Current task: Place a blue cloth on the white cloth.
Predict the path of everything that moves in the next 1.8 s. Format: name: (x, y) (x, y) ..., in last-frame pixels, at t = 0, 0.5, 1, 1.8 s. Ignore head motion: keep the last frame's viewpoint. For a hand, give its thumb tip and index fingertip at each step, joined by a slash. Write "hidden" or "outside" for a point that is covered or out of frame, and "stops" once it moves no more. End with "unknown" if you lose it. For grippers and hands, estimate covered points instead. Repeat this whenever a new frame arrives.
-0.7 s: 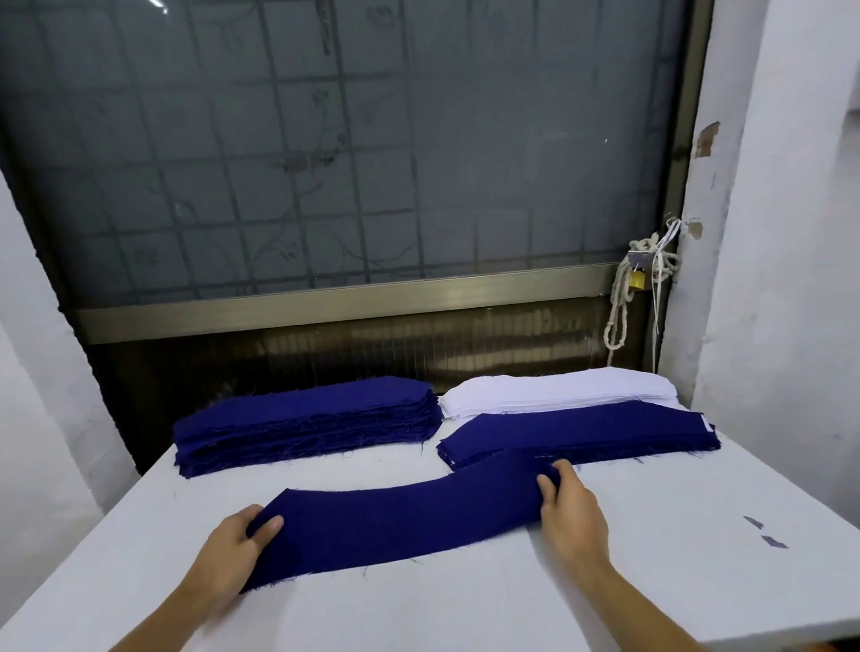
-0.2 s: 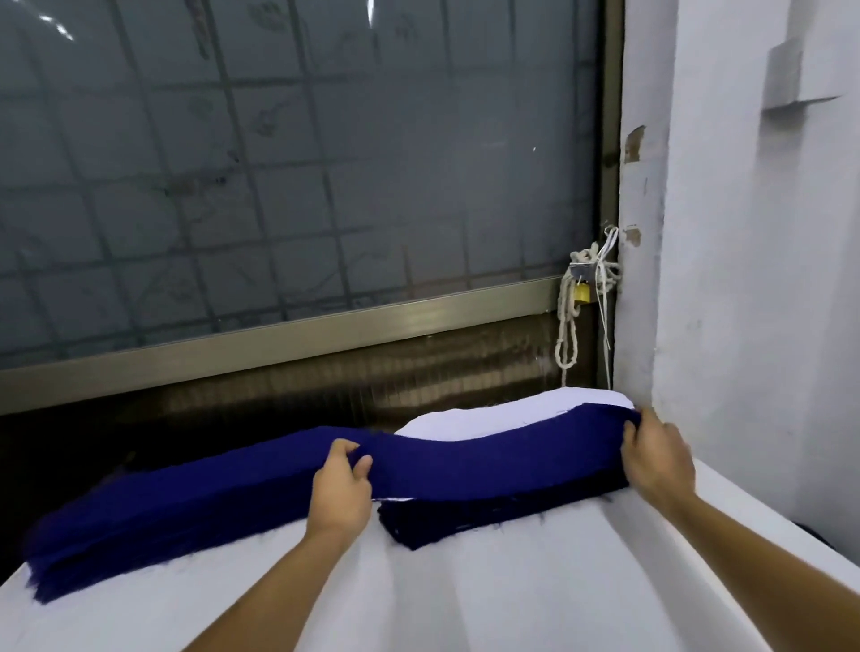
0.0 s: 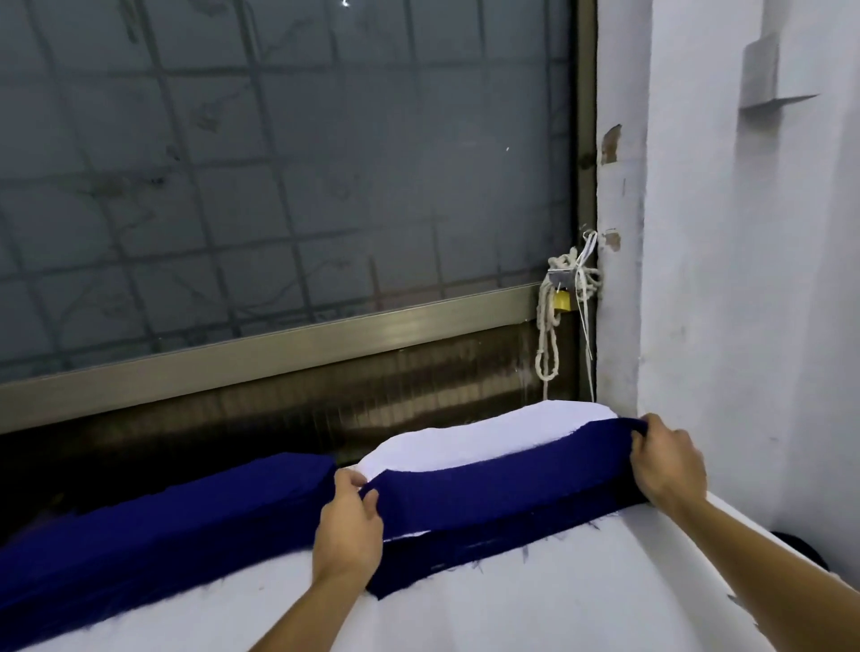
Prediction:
left hand: (364, 491)/(361, 485) (364, 498)/(364, 504) (357, 519)/(355, 506) (354, 546)/(355, 537)
right hand: (643, 429)/(642, 432) (645, 446)/(643, 448) (644, 454)/(631, 441) (620, 476)/(615, 466)

